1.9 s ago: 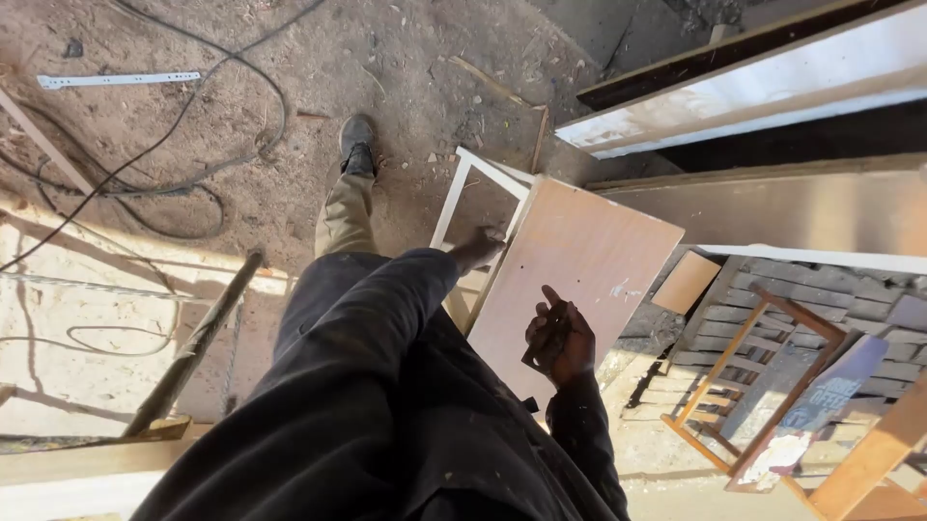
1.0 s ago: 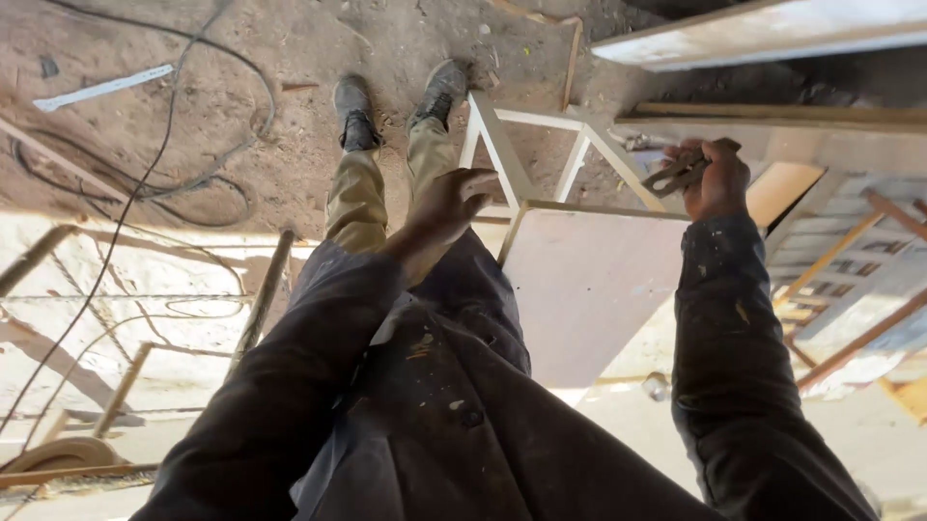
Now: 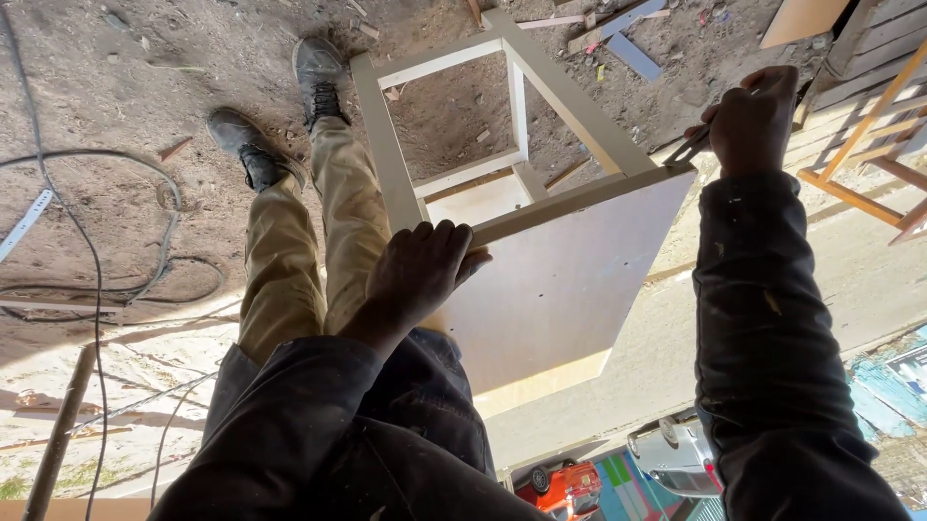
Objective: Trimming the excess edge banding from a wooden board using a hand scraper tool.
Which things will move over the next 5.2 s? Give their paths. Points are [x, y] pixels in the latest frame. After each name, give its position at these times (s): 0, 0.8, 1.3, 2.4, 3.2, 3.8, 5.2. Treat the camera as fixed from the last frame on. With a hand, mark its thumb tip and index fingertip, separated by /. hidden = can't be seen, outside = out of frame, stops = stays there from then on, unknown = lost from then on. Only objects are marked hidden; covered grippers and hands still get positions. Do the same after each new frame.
flat metal scraper blade: [705, 136] [759, 91] [719, 105] [686, 140] [664, 166] [652, 162] [689, 167]
small white-framed wooden table: [521, 224] [524, 208] [525, 207] [517, 206] [521, 199] [558, 203] [485, 131]
left hand: [490, 253]/[455, 245] [497, 240]/[457, 237] [500, 238]/[459, 236] [492, 239]/[451, 236] [493, 235]/[454, 227] [509, 247]/[472, 226] [486, 218]/[490, 199]
right hand: [745, 120]/[749, 82] [768, 31]/[767, 52] [727, 93]/[723, 76] [696, 113]/[714, 131] [666, 146]/[688, 155] [668, 131]/[673, 142] [662, 150]/[672, 141]

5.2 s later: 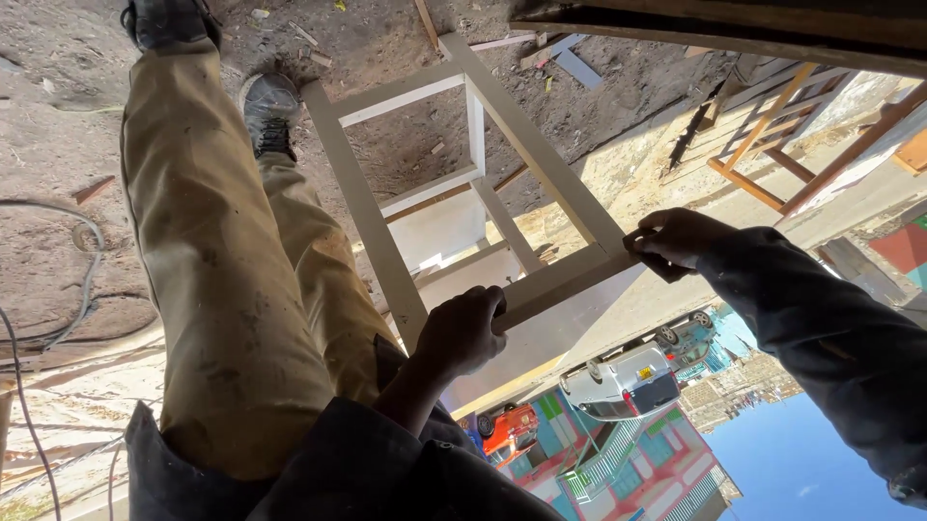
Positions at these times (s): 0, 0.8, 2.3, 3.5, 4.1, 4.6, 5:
flat metal scraper blade: [655, 258] [645, 248] [584, 179] [513, 226] [547, 282] [553, 283] [543, 275]
small white-framed wooden table: [485, 239] [459, 225] [436, 213] [436, 242] [429, 238] [427, 234] [427, 222]
left hand: [499, 336]/[498, 313] [493, 330]/[502, 302] [489, 325]/[495, 303] [497, 297]/[508, 294] [501, 299]/[507, 301] [500, 294]/[510, 291] [497, 289]/[505, 293]
right hand: [634, 245]/[639, 228] [627, 247]/[635, 238] [559, 175]/[582, 160] [505, 246]/[518, 237] [525, 277]/[534, 239] [533, 286]/[535, 283] [526, 274]/[530, 263]

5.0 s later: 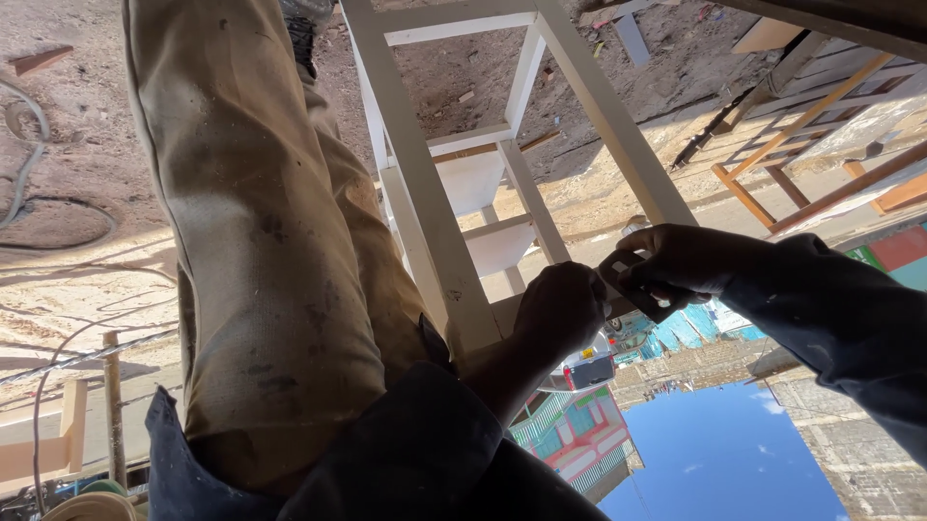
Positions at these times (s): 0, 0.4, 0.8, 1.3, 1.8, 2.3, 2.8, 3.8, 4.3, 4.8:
flat metal scraper blade: [637, 285] [660, 298] [651, 297] [634, 300] [644, 303] [636, 295] [596, 297] [590, 310] [572, 315] [557, 326]
small white-framed wooden table: [519, 203] [523, 206] [526, 202] [529, 200] [531, 199] [519, 192] [515, 192] [516, 185] [508, 187] [497, 223]
left hand: [597, 298]/[600, 302] [606, 303]/[613, 297] [606, 303]/[616, 295] [599, 297]/[610, 297] [569, 296]/[580, 302] [577, 302]/[592, 297] [550, 307]/[557, 310] [539, 294]/[544, 309] [498, 318]/[502, 319] [494, 350]/[499, 337]
right hand: [622, 282]/[617, 267] [649, 292]/[630, 279] [645, 288]/[632, 281] [621, 290]/[625, 296] [640, 295]/[632, 297] [627, 290]/[621, 297] [585, 299]/[593, 302] [584, 309]/[590, 309] [568, 305]/[583, 307] [559, 322]/[573, 324]

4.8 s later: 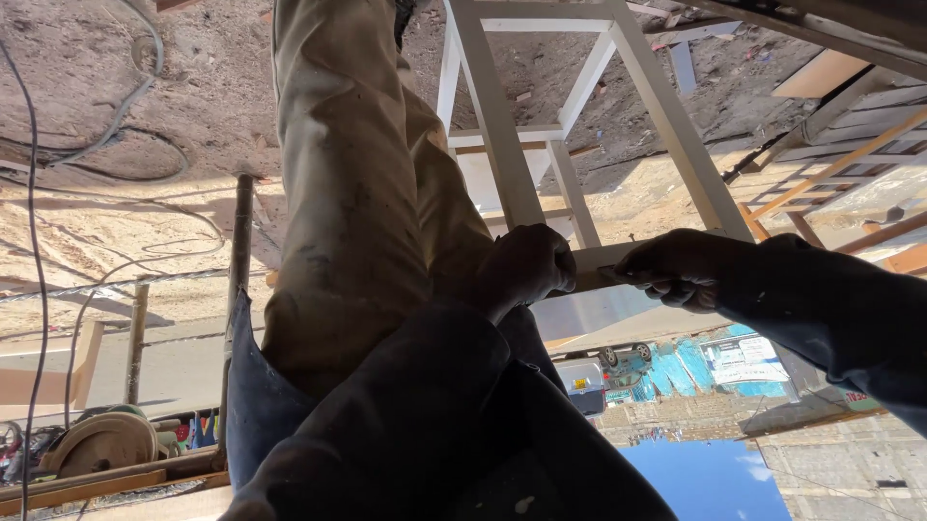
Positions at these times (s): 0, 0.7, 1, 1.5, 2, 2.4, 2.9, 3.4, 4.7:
flat metal scraper blade: [620, 274] [583, 271] [575, 273] [552, 279] [595, 266] [603, 271] [584, 272] [568, 275] [561, 265]
small white-framed wooden table: [587, 181] [556, 171] [555, 176] [563, 178] [556, 178] [558, 170] [560, 160] [555, 164] [545, 170]
left hand: [566, 285]/[570, 277] [532, 276]/[544, 275] [530, 277]/[539, 274] [528, 268]/[534, 274] [560, 276]/[547, 274] [565, 272]/[539, 263] [550, 268]/[551, 268] [543, 275]/[539, 267] [529, 237]/[532, 236]
right hand: [621, 272]/[635, 272] [588, 274]/[604, 274] [573, 274]/[587, 273] [556, 277]/[565, 281] [606, 257]/[587, 265] [609, 261]/[594, 272] [578, 265]/[566, 266] [568, 268]/[562, 268] [562, 259]/[567, 269]

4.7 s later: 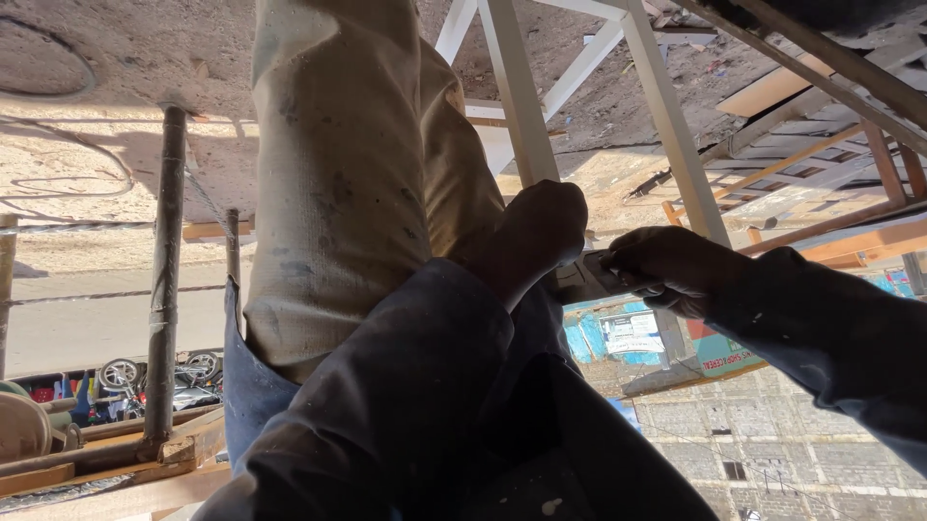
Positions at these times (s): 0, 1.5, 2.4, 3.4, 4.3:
flat metal scraper blade: [605, 271] hidden [608, 256] [606, 252] [636, 220]
small white-framed wooden table: [601, 174] [593, 207] stops
thin curled edge banding strip: [571, 275] [547, 270] [537, 266] [534, 268] [557, 266]
left hand: [567, 237]/[568, 235] [527, 222]/[510, 238] [528, 288]/[534, 288] [479, 230]/[490, 239] [546, 274]/[555, 269]

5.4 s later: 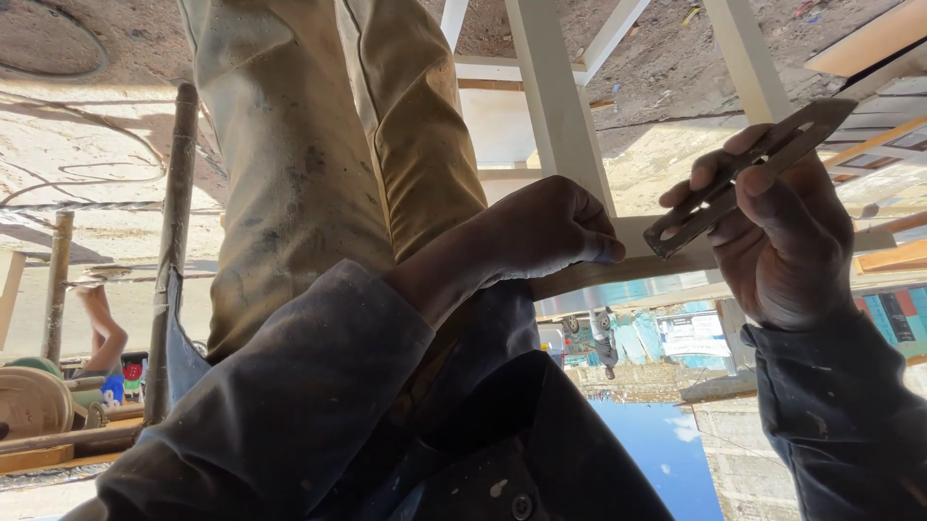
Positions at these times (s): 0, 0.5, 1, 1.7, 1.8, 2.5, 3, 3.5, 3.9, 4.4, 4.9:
flat metal scraper blade: [750, 177] [749, 192] [712, 218] [717, 236] [718, 240] [751, 244] [669, 271] [637, 257] [637, 257] [617, 263] [604, 267]
thin curled edge banding strip: [614, 249] [603, 221] [610, 183] [612, 182] [614, 183] [625, 188] [653, 191] [652, 180] [611, 179] [567, 238] hidden
left hand: [620, 257]/[604, 265] [609, 216]/[602, 229] [605, 194]/[594, 214] [608, 194]/[598, 213] [608, 195]/[598, 214] [617, 198]/[610, 208] [630, 189]/[613, 204] [607, 175]/[609, 197] [567, 174]/[583, 190] [555, 223]/[566, 244] [550, 285]/[544, 280]
right hand: [745, 176]/[731, 148] [736, 194]/[729, 165] [681, 223]/[709, 200] [672, 243]/[727, 219] [668, 244]/[731, 226] [753, 213]/[698, 203] [642, 251]/[636, 260] [624, 244]/[622, 254] [618, 233]/[632, 217] [592, 248]/[606, 233] [609, 271]/[614, 285]

